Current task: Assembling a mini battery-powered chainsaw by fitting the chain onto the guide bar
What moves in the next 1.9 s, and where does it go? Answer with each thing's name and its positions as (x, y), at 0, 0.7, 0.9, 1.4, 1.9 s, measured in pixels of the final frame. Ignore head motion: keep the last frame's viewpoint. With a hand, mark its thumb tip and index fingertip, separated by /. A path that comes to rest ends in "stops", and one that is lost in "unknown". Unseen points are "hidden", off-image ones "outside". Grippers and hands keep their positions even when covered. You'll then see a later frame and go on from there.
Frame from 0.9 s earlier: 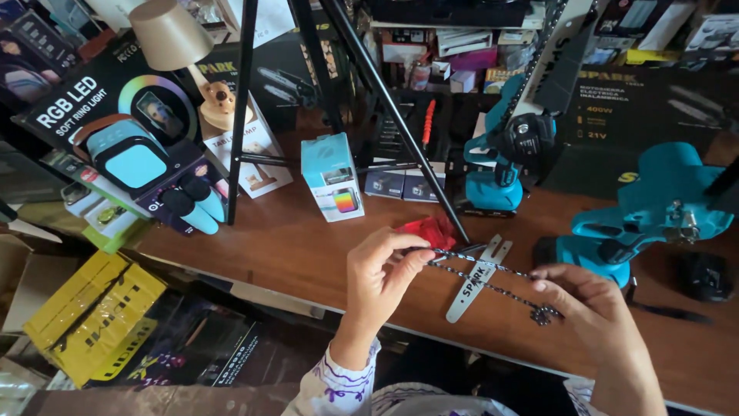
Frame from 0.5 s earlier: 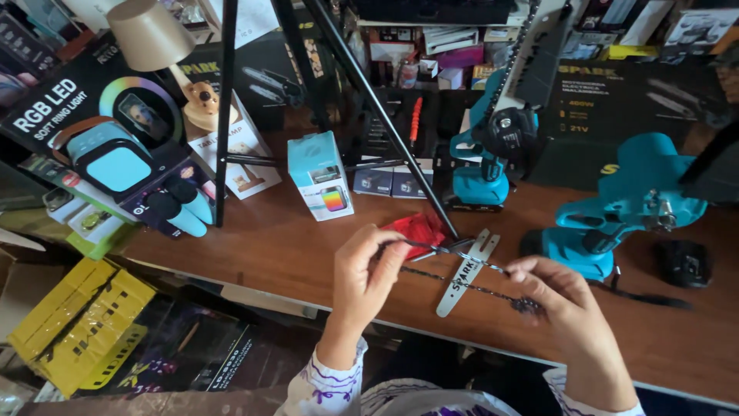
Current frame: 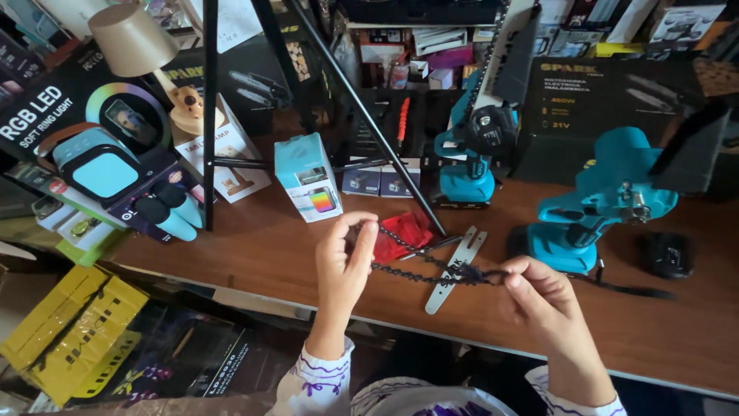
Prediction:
black chainsaw chain: (433, 266) (481, 272) (476, 265) (472, 280) (474, 273)
left hand: (372, 226)/(379, 223) (482, 285)/(471, 267) (480, 277)/(468, 261) (463, 271)/(465, 260) (452, 270)/(457, 258)
right hand: (513, 277)/(502, 276) (498, 268)/(494, 270) (496, 282)/(486, 275) (472, 299)/(473, 287) (508, 274)/(515, 267)

